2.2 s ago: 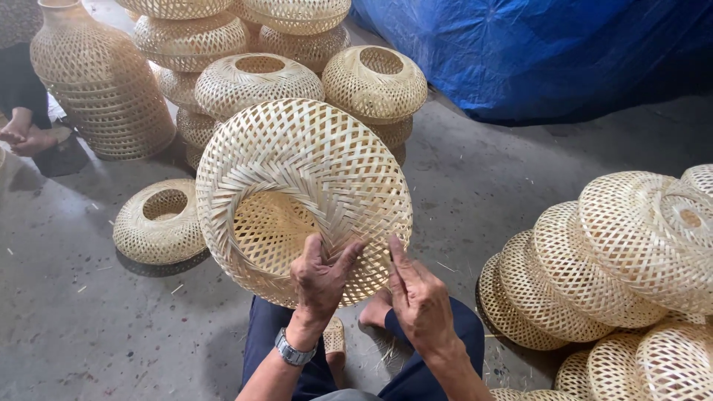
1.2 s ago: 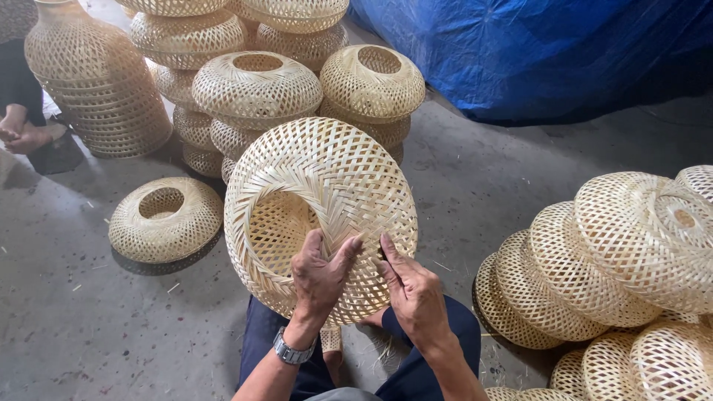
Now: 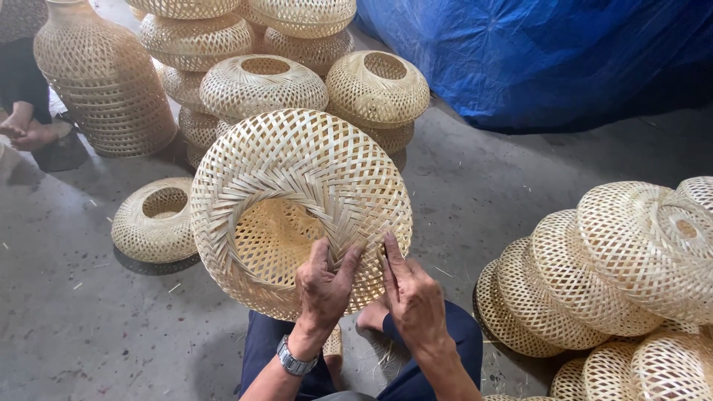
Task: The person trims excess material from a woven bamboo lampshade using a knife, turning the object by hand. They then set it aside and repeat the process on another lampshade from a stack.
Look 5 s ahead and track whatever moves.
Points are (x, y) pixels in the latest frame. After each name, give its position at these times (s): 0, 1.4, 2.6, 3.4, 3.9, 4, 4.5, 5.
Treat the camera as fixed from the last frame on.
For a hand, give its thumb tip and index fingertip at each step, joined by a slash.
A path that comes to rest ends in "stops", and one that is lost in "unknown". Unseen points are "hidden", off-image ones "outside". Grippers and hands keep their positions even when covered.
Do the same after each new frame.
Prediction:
round woven bamboo lampshade: (301, 212) (335, 232) (368, 232) (349, 227) (351, 232) (353, 231) (340, 217) (344, 243)
long-handled dark knife: (387, 262) (440, 245) (409, 294) (403, 264) (458, 279) (429, 291) (395, 271) (425, 314)
left hand: (358, 248)/(340, 259) (349, 239)/(348, 229) (318, 218)/(330, 222) (316, 228)/(322, 223) (298, 223)/(314, 218) (299, 224)/(317, 216) (294, 232)/(305, 225) (295, 235)/(309, 233)
right hand: (382, 267)/(390, 231) (429, 258)/(440, 226) (399, 298)/(423, 250) (396, 275)/(404, 239) (459, 260)/(473, 233) (430, 274)/(449, 243) (388, 282)/(399, 242) (389, 293)/(389, 256)

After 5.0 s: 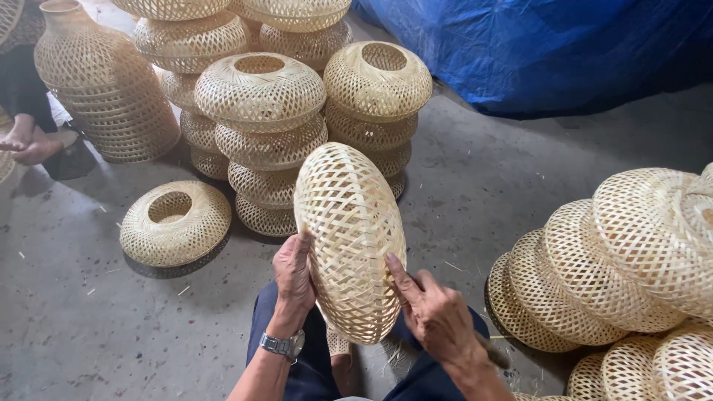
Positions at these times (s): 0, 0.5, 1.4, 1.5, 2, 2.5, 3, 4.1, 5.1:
round woven bamboo lampshade: (350, 242) (352, 248) (348, 238) (346, 238) (343, 235) (340, 232) (336, 233) (351, 236) (382, 265)
long-handled dark knife: (435, 312) (404, 292) (392, 279) (392, 278) (391, 281) (392, 279) (391, 285) (396, 283) (425, 289)
left hand: (300, 235)/(314, 232) (298, 231)/(320, 223) (296, 239)/(315, 229) (295, 242)/(314, 231) (294, 243)/(311, 232) (292, 244)/(310, 234) (278, 241)/(300, 225) (283, 227)/(315, 216) (314, 241)/(336, 241)
right hand: (398, 292)/(395, 255) (396, 293)/(413, 251) (385, 285)/(389, 253) (387, 282)/(391, 252) (385, 287)/(395, 250) (385, 285)/(392, 250) (389, 289)/(402, 249) (387, 299)/(391, 262) (395, 297)/(399, 271)

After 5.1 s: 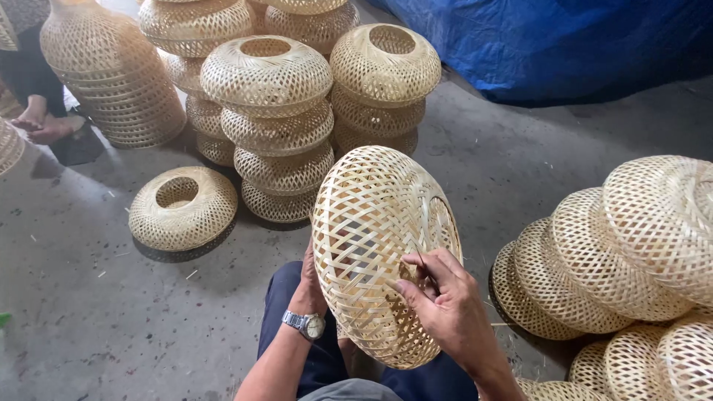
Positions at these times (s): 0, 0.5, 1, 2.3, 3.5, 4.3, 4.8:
round woven bamboo lampshade: (385, 254) (383, 245) (383, 247) (362, 232) (366, 232) (352, 216) (346, 229)
long-handled dark knife: (428, 278) (412, 299) (406, 296) (421, 281) (407, 274) (425, 326) (482, 245)
left hand: (318, 229)/(339, 230) (324, 244)/(339, 233) (318, 238)/(337, 235) (302, 224)/(328, 214) (297, 223)/(330, 210) (295, 221)/(317, 207) (279, 222)/(309, 209)
right hand: (397, 286)/(402, 260) (407, 307)/(421, 264) (399, 310)/(418, 257) (418, 280)/(417, 255) (402, 283)/(403, 251) (425, 261)/(415, 236) (490, 253)/(498, 220)

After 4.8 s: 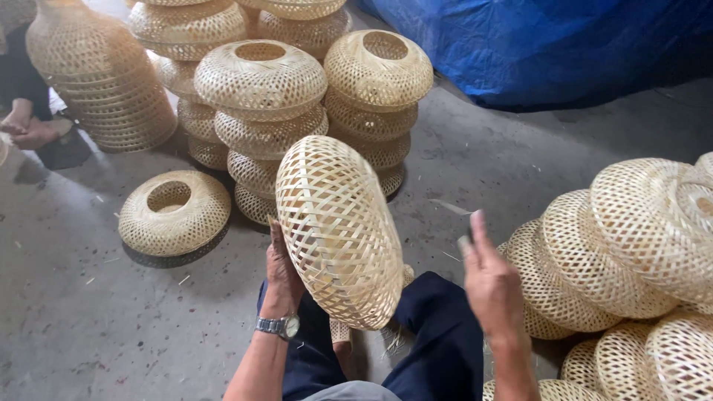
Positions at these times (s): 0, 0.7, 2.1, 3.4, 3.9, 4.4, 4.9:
round woven bamboo lampshade: (339, 232) (365, 238) (354, 231) (371, 281) (376, 291) (354, 246) (356, 243)
long-handled dark knife: (472, 245) (380, 286) (384, 276) (486, 291) (503, 242) (407, 292) (413, 299)
left hand: (271, 225)/(301, 212) (294, 229)/(322, 225) (282, 249)/(311, 232) (315, 224)/(338, 227) (327, 232)/(347, 236) (291, 223)/(314, 218) (289, 208)/(315, 201)
right hand: (480, 252)/(487, 220) (373, 299)/(377, 252) (380, 287)/(385, 247) (417, 289)/(396, 264) (488, 229)/(490, 201) (416, 298)/(415, 267) (382, 294)/(386, 244)

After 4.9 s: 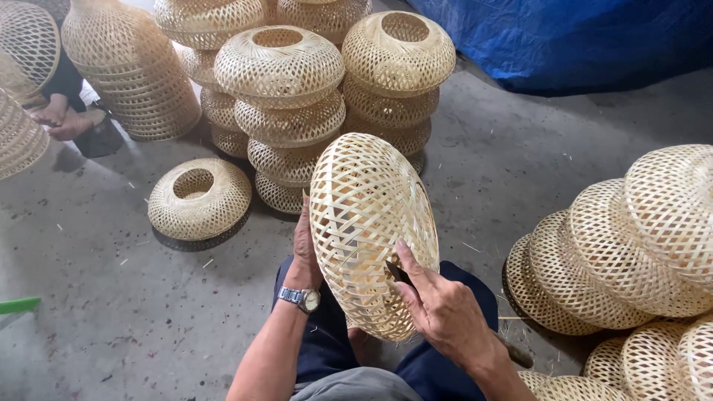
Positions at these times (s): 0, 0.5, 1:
long-handled dark knife: (429, 295) (448, 309) (434, 297)
right hand: (397, 289)/(402, 238) (399, 301)/(378, 262) (399, 292)/(396, 245)

